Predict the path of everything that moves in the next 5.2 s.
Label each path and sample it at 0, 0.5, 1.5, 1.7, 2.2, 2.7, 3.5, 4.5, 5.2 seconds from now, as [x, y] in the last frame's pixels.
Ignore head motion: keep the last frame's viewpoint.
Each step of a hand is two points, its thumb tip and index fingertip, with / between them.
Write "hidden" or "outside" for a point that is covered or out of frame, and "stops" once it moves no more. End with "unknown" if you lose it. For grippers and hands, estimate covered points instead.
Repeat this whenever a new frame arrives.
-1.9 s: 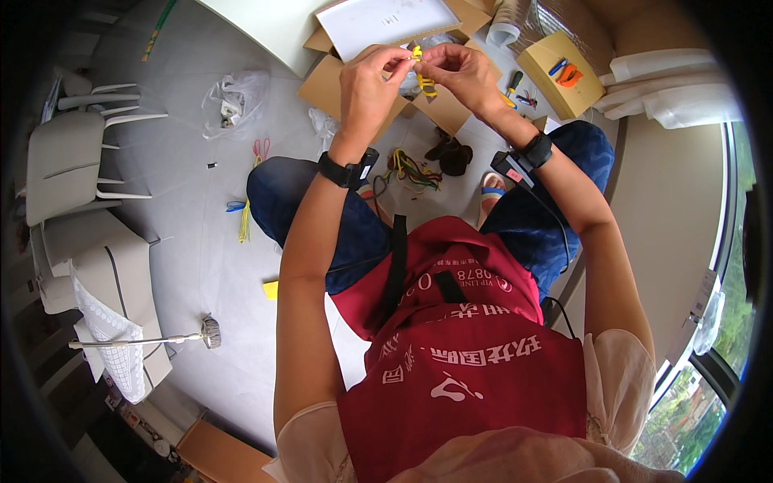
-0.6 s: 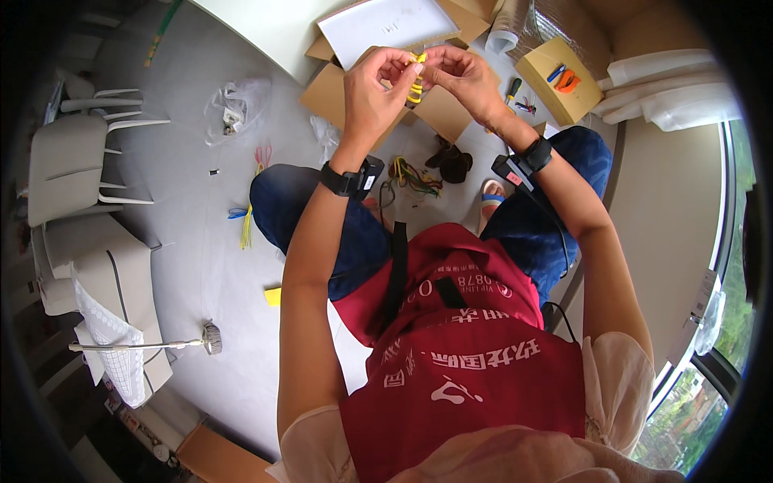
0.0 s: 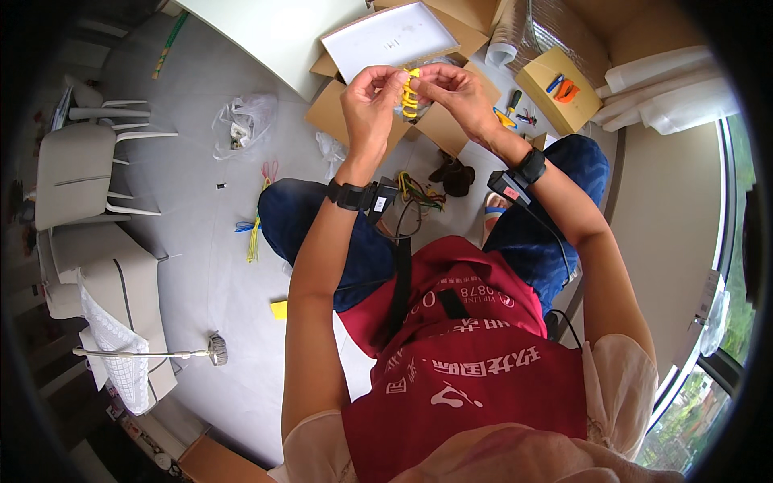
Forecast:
small card wrapped with yellow cord: [411, 94] [409, 99] [413, 95] [415, 95] [415, 94] [418, 96] [421, 103] stops
left hand: [403, 74]/[401, 74] [406, 80]/[403, 77] [407, 82]/[403, 74] [411, 82]/[410, 73] [408, 77]/[409, 72] [404, 84]/[404, 79] [409, 89]/[409, 87] [413, 87]/[412, 83] [416, 91]/[413, 89]
right hand: [416, 85]/[413, 78] [419, 86]/[412, 82] [417, 84]/[417, 86] [419, 81]/[418, 82] [419, 78]/[419, 80] [419, 78]/[424, 81] [423, 86]/[421, 86] [431, 91]/[426, 86] [434, 88]/[435, 88]

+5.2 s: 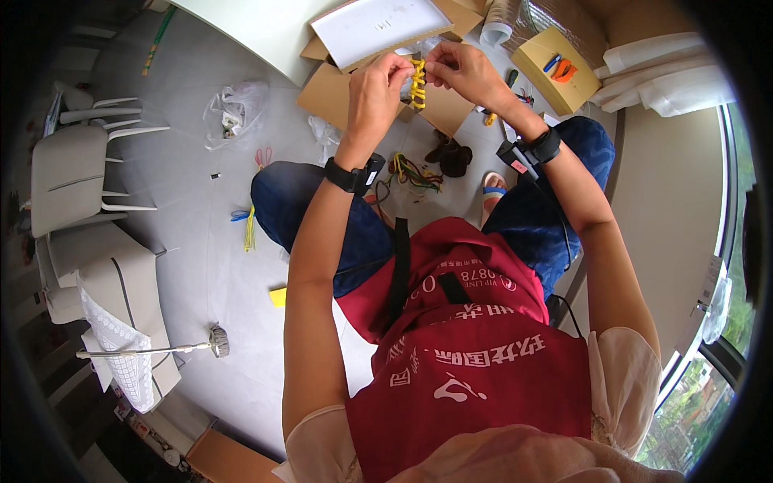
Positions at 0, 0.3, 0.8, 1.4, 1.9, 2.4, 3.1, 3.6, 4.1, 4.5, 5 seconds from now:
small card wrapped with yellow cord: [418, 82] [422, 83] [424, 83] [426, 83] [420, 77] [409, 69] [424, 70] [423, 69] [421, 61] [420, 59] [428, 65]
left hand: [409, 69]/[406, 67] [411, 71]/[405, 66] [421, 73]/[416, 63] [414, 72]/[414, 66] [411, 69]/[410, 66] [412, 68]/[407, 62] [417, 63]/[411, 56] [413, 67]/[410, 63] [421, 58]/[414, 51] [418, 57]/[419, 53] [418, 57]/[420, 54]

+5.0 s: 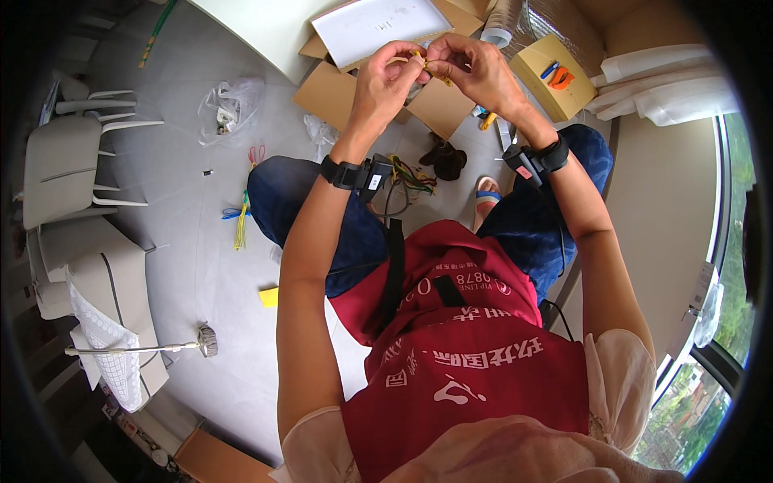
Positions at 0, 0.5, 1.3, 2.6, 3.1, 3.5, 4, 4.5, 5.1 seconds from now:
small card wrapped with yellow cord: [431, 66] [442, 76] [424, 63] [413, 61] [412, 58] [411, 58] [411, 58] [417, 53] [463, 42]
left hand: [421, 59]/[423, 55] [425, 63]/[429, 59] [419, 62]/[413, 56] [408, 56]/[413, 44] [413, 66]/[412, 49] [402, 56]/[403, 46] [405, 57]/[407, 50] [407, 62]/[407, 52] [379, 54]/[382, 59]
right hand: [432, 65]/[435, 57] [441, 65]/[434, 59] [431, 76]/[428, 68] [435, 77]/[423, 70] [432, 78]/[426, 70] [431, 75]/[427, 66] [430, 74]/[425, 61] [432, 66]/[424, 61] [541, 37]/[538, 37]

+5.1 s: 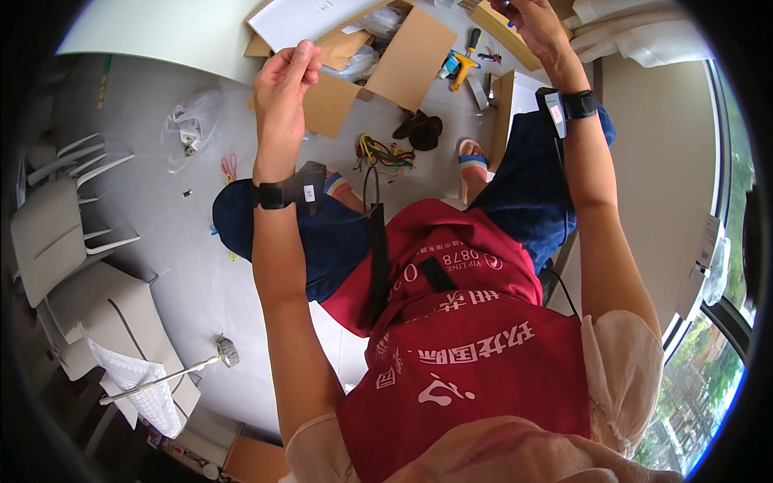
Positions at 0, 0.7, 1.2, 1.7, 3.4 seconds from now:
small card wrapped with yellow cord: [404, 7] outside [381, 5] [338, 40] [384, 7]
left hand: [307, 48]/[314, 51] [399, 60]/[402, 60] [398, 1]/[416, 29] outside/[405, 4] [357, 23]/[357, 28]
right hand: outside [469, 0]/[459, 0] outside [350, 6]/[345, 10] [396, 17]/[391, 15]

